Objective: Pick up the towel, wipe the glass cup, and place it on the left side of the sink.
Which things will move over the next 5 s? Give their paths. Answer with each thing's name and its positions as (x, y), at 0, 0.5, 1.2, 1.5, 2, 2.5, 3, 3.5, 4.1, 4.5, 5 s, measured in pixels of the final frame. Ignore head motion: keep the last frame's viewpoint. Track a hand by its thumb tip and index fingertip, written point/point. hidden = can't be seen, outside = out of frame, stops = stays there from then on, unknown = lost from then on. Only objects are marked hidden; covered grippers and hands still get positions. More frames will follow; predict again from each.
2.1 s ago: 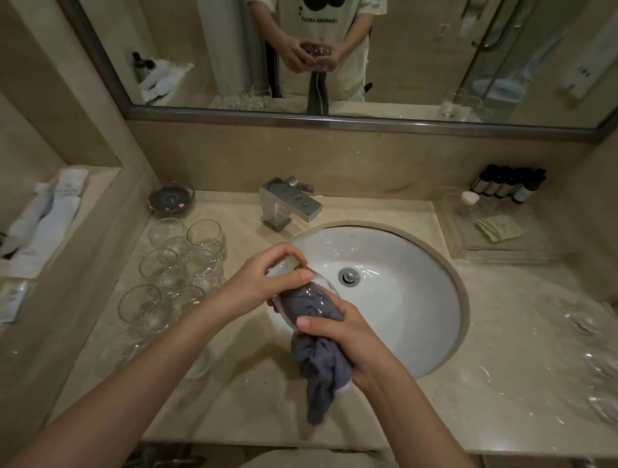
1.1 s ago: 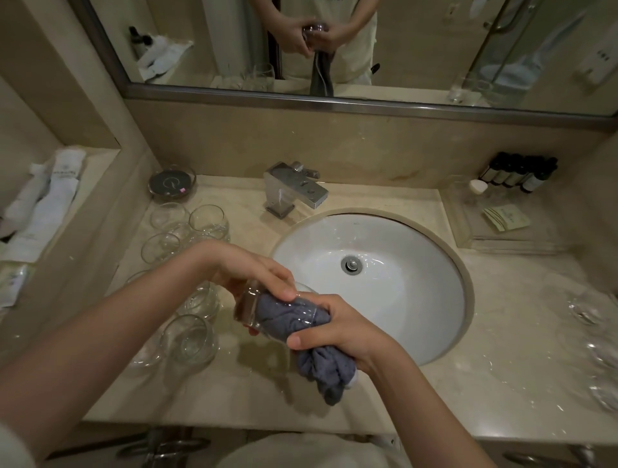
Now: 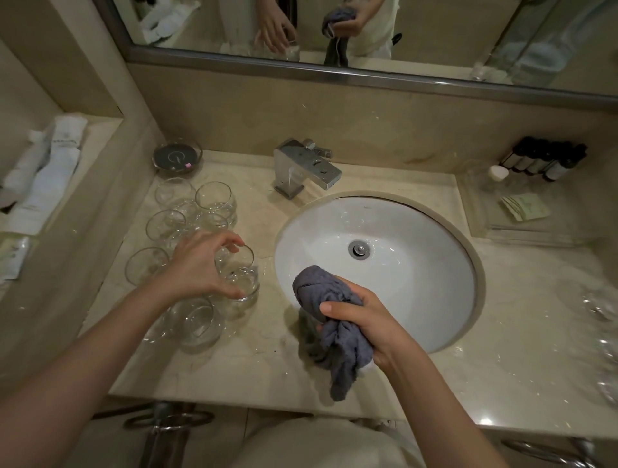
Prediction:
gray-blue towel: (334, 330) (334, 334) (335, 325) (338, 324) (347, 328) (424, 355) (522, 368) (551, 377) (550, 376) (535, 336) (473, 312)
clear glass cup: (237, 273) (241, 263) (250, 212) (253, 215) stops
clear glass cup: (601, 303) (601, 303) (601, 303) (601, 303) (601, 303) (601, 303) (601, 303) (598, 298) (555, 277) (469, 248) (403, 269)
left hand: (244, 297)/(245, 245) (254, 285)/(245, 232) (262, 230)/(252, 186) (263, 234)/(256, 191) (279, 230)/(272, 184) (438, 237)/(438, 200) (581, 284)/(581, 249) outside (599, 297)/(602, 253) (533, 264)/(508, 222) (454, 258)/(426, 252)
right hand: (321, 313)/(310, 283) (321, 315)/(312, 287) (326, 302)/(319, 279) (331, 299)/(324, 279) (344, 302)/(339, 286) (429, 321)/(424, 308) (522, 334)/(511, 322) (549, 350)/(542, 336) (556, 348)/(551, 336) (552, 303)/(554, 285) (472, 280)/(478, 252)

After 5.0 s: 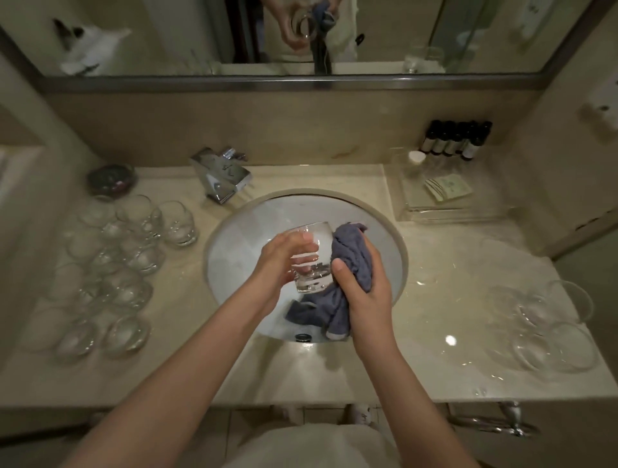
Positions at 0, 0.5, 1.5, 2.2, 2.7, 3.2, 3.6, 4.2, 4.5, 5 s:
gray-blue towel: (340, 288) (317, 293) (314, 285) (312, 273) (310, 271) (311, 265) (309, 270) (308, 270) (309, 268) (309, 276)
clear glass cup: (311, 258) (296, 267) (296, 259) (290, 255) (292, 256) (294, 249) (287, 252) stops
left hand: (314, 238)/(315, 238) (304, 242)/(285, 252) (282, 223)/(280, 236) (307, 235)/(288, 239) (304, 234)/(284, 237) (288, 221)/(280, 229) (290, 220)/(293, 235) (300, 229)/(286, 226) (285, 214)/(289, 232) (291, 224)/(293, 228)
right hand: (331, 257)/(347, 232) (311, 266)/(322, 244) (316, 253)/(325, 238) (315, 239)/(321, 226) (313, 240)/(319, 226) (316, 233)/(321, 220) (316, 238)/(320, 229) (311, 238)/(315, 229) (315, 236)/(318, 229) (313, 239)/(312, 235)

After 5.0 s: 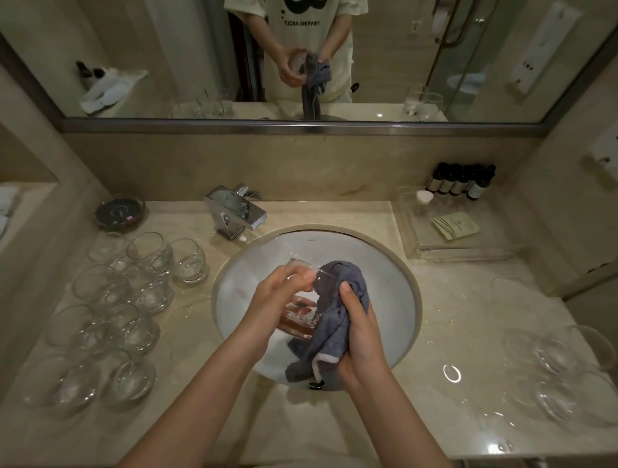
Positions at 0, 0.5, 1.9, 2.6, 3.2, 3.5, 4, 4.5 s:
gray-blue towel: (330, 323) (342, 316) (306, 316) (300, 311) (304, 329) (306, 332) (313, 329) (312, 345)
clear glass cup: (305, 298) (298, 292) (303, 275) (296, 269) (303, 266) (310, 271) (319, 269) (303, 289)
left hand: (317, 272)/(314, 273) (303, 270)/(303, 273) (311, 247)/(300, 245) (297, 238)/(291, 240) (311, 239)/(296, 243) (326, 245)/(319, 253) (329, 243)/(329, 257) (311, 278)/(317, 280)
right hand: (337, 285)/(331, 279) (335, 284)/(348, 267) (274, 324)/(295, 283) (285, 299)/(285, 279) (290, 284)/(286, 266) (296, 292)/(297, 263) (311, 291)/(302, 274) (310, 294)/(291, 290)

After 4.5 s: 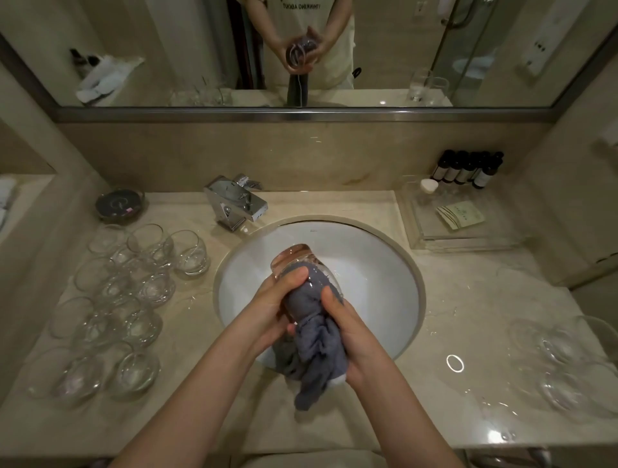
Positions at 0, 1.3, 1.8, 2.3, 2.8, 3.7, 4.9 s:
gray-blue towel: (315, 338) (287, 334) (299, 327) (306, 313) (308, 327) (295, 355) (296, 333)
clear glass cup: (305, 281) (300, 269) (305, 267) (317, 257) (316, 266) (268, 314) (185, 278)
left hand: (314, 270)/(320, 272) (313, 250)/(310, 261) (322, 243)/(315, 252) (326, 232)/(319, 245) (321, 245)/(328, 253) (271, 308)/(275, 316) (187, 295)/(172, 254)
right hand: (312, 286)/(293, 282) (277, 297)/(277, 269) (293, 294)/(284, 272) (308, 298)/(289, 273) (312, 301)/(297, 271) (267, 340)/(257, 327) (296, 308)/(288, 299)

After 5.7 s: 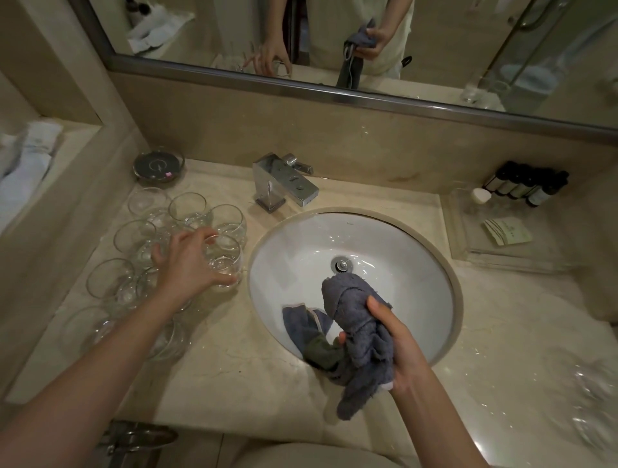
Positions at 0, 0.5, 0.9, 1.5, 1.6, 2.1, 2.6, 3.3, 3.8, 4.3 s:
gray-blue towel: (356, 338) (358, 340) (377, 348) (466, 407) (482, 412) (512, 419) (527, 434) (540, 385) (488, 335) (445, 324)
clear glass cup: (596, 379) (596, 379) (596, 379) (596, 379) (596, 379) (596, 379) (600, 376) (524, 247) (430, 280) (392, 287)
left hand: (239, 278)/(217, 233) (241, 278)/(217, 233) (291, 268)/(274, 226) (571, 335)/(566, 291) (611, 357)/(602, 313) outside outside (591, 266)/(547, 216) (491, 276)/(450, 242) (429, 260)/(419, 264)
right hand: (366, 312)/(342, 306) (368, 312)/(344, 306) (389, 308)/(372, 312) (491, 365)/(455, 359) (504, 370)/(471, 366) (521, 372)/(510, 364) (541, 372)/(516, 367) (569, 348)/(553, 334) (517, 293)/(504, 277) (479, 283)/(445, 270)

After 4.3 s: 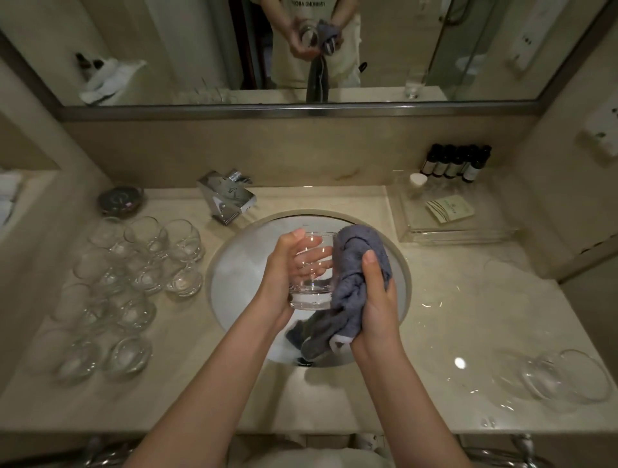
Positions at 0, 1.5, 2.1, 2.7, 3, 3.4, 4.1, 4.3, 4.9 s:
gray-blue towel: (348, 292) (318, 293) (315, 293) (308, 294) (309, 295) (304, 289) (318, 297) (305, 307) (306, 342)
clear glass cup: (313, 270) (294, 262) (291, 262) (285, 262) (287, 264) (278, 259) (271, 278) (264, 283) (268, 306)
left hand: (312, 235)/(326, 244) (290, 230)/(292, 237) (286, 229)/(281, 233) (285, 233)/(282, 239) (293, 246)/(291, 246) (289, 246)/(273, 231) (273, 287)/(273, 253) (270, 289)/(278, 260) (272, 327)/(295, 286)
right hand: (363, 249)/(350, 245) (336, 254)/(330, 250) (329, 253)/(315, 254) (322, 252)/(311, 251) (321, 247)/(310, 250) (319, 250)/(307, 247) (312, 262)/(308, 249) (285, 286)/(281, 260) (266, 340)/(257, 319)

